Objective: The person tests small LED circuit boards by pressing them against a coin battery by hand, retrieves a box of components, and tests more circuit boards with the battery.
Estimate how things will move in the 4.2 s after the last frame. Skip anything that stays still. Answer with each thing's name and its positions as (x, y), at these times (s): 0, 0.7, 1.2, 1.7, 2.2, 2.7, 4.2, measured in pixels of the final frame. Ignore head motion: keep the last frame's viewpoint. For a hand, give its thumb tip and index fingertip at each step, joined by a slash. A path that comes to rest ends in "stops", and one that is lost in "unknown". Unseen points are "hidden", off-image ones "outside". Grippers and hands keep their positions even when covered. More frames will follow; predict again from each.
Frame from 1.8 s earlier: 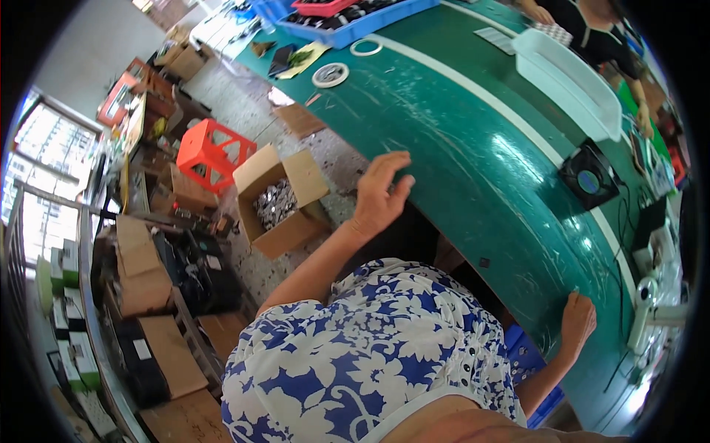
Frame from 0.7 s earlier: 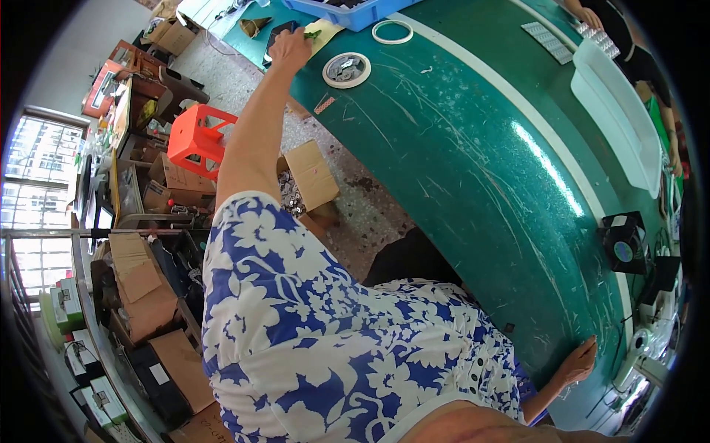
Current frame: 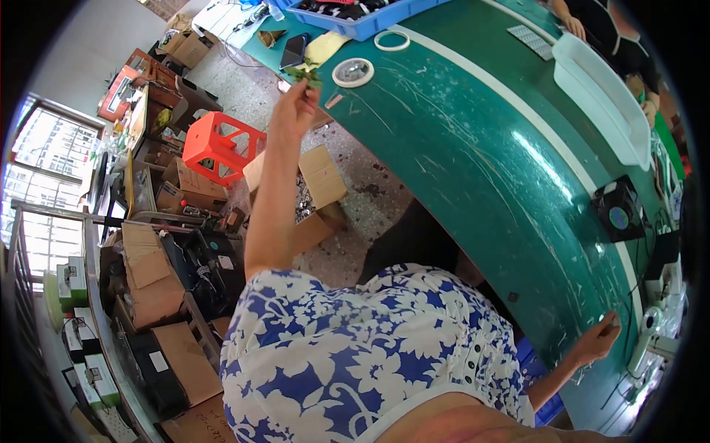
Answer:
green leafy sprig: (304, 75) (408, 89) (515, 126) (421, 91) (350, 77) (303, 73) hidden
left hand: (305, 83)/(308, 78) (312, 68)/(312, 67) (491, 184)/(495, 182) (270, 72)/(303, 67) (264, 78)/(266, 78) (305, 73)/(305, 68) (367, 89)/(372, 65)
right hand: (610, 315)/(611, 312) (537, 268)/(540, 279) (492, 196)/(492, 159) (322, 69)/(320, 64) (309, 76)/(315, 73) (311, 92)/(318, 97) (378, 336)/(373, 342)

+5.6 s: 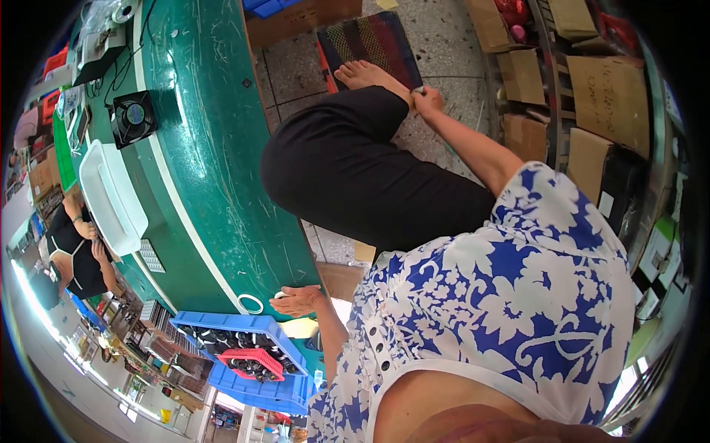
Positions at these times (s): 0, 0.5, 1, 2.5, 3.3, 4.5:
wide white tape roll: (289, 291) (289, 291) (289, 291) (289, 291) (289, 291) (308, 300)
pile of small LED boards: (289, 290) (289, 290) (289, 290) (289, 290) (289, 290) (331, 269)
left hand: (282, 290)/(271, 303) (281, 288)/(270, 299) (276, 288)/(263, 301) (288, 322)/(288, 336) (324, 287)/(317, 270) (319, 281)/(313, 272)
right hand: (414, 94)/(418, 94) (418, 100)/(422, 101) (387, 110)/(387, 112) (238, 239)/(238, 232) (302, 299)/(277, 314) (320, 315)/(302, 309)

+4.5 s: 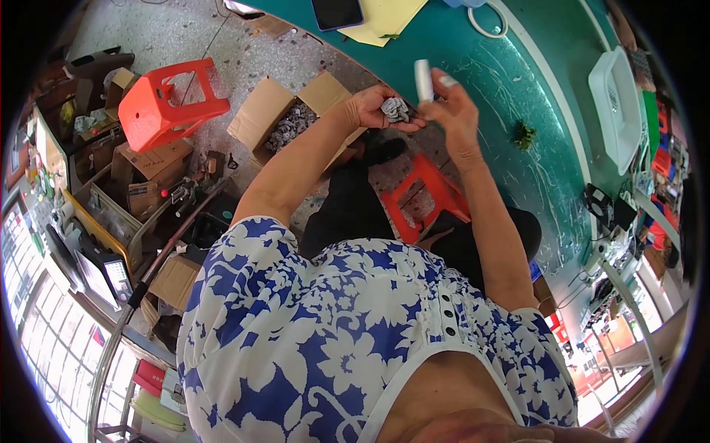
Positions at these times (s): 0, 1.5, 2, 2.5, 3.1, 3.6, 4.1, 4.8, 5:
green leafy sprig: (524, 135) (524, 135) (524, 135) (524, 135) (524, 135) (524, 135) (526, 139) (518, 321) (496, 329)
wide white tape roll: (424, 82) (434, 48) outside outside outside outside outside hidden hidden
pile of small LED boards: (395, 110) outside outside outside outside outside outside hidden hidden
left hand: (404, 93)/(422, 104) outside outside outside outside (300, 66)/(299, 59) (526, 144)/(537, 139) (524, 321)/(525, 316) (503, 333)/(500, 334)
right hand: (421, 103)/(434, 75) (417, 58)/(449, 28) outside outside (445, 68)/(447, 63) (466, 291)/(457, 294) (493, 277)/(489, 272) (518, 330)/(530, 336) (492, 335)/(504, 341)

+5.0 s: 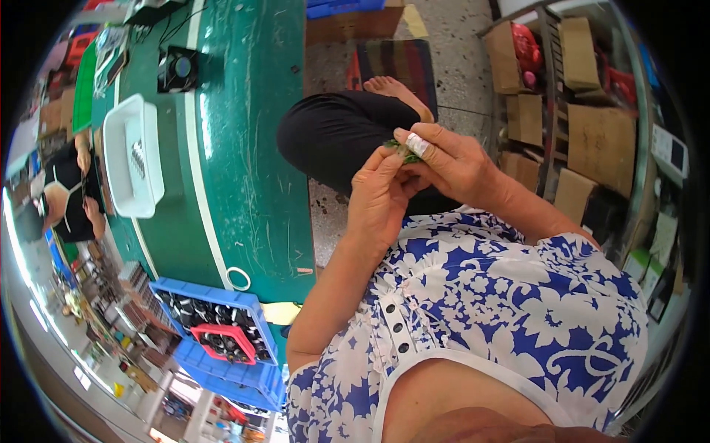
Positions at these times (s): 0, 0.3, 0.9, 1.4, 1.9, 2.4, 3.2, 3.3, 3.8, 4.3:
green leafy sprig: (403, 152) (480, 128) hidden hidden hidden hidden (453, 130) (454, 131) (454, 133) (448, 135)
left hand: (396, 149)/(403, 145) (363, 131)/(358, 109) (300, 170)/(276, 155) (313, 178)/(284, 163) unknown
right hand: (414, 159)/(406, 134) (481, 128)/(484, 137) (434, 115)/(432, 121) (453, 120)/(452, 124) (459, 123)/(461, 129) (460, 126)/(461, 130) (454, 128)/(455, 132) (460, 125)/(462, 131) (456, 130)/(459, 134) (450, 128)/(453, 134)

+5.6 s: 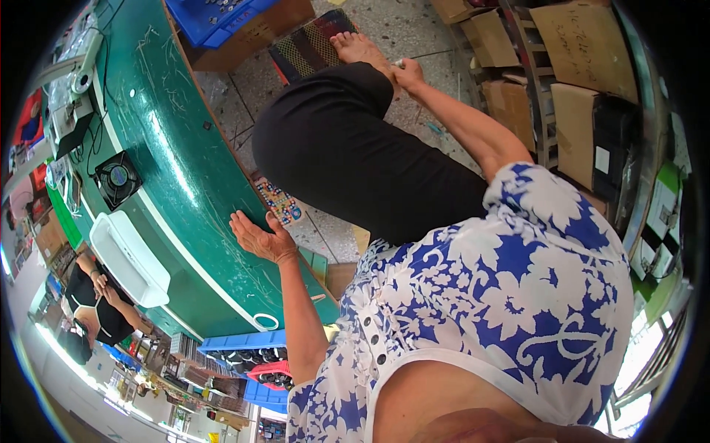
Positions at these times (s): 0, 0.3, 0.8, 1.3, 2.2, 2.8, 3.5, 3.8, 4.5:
green leafy sprig: hidden hidden hidden hidden (266, 292) (318, 330) stops
left hand: (268, 215)/(238, 215) (258, 222)/(230, 221) (262, 220)/(230, 225) (289, 248)/(269, 253) (313, 320)/(307, 327) (316, 319)/(309, 326) (311, 321)/(305, 325) (307, 319)/(302, 322) (150, 301)/(146, 305)
right hand: (387, 68)/(393, 70) (352, 59)/(353, 58) (197, 145)/(200, 148) (317, 60)/(320, 63) (262, 301)/(261, 296) (307, 342)/(306, 337) (228, 201)/(238, 199) (191, 134)/(194, 133) (130, 95)/(128, 91)

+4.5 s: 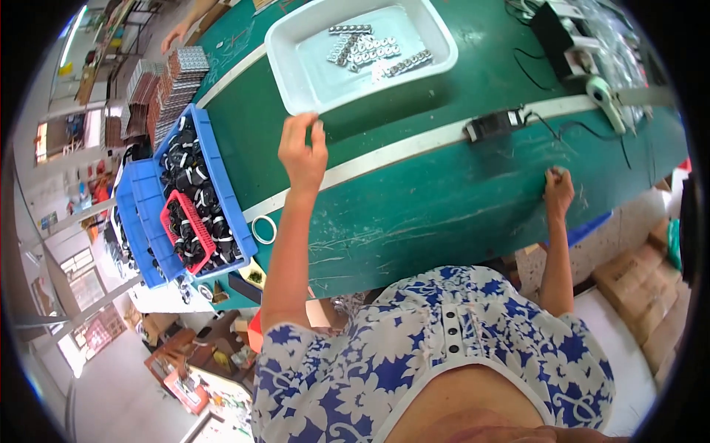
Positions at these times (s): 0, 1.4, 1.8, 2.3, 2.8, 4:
bunch of LED circuit board strips: (372, 52) (404, 63) (407, 68) (356, 64) (377, 212) (377, 212)
LED circuit board strip: hidden hidden (351, 77) (351, 77) (351, 77) (480, 238)
left hand: (323, 126)/(317, 116) (393, 75)/(391, 56) (398, 75)/(393, 61) (375, 81)/(362, 65) (384, 171)/(364, 141) (488, 243)/(482, 231)
right hand: (552, 174)/(556, 172) (545, 177)/(551, 183) (533, 180)/(539, 184) (531, 179)/(537, 183) (494, 187)/(502, 186) (497, 228)/(496, 228)

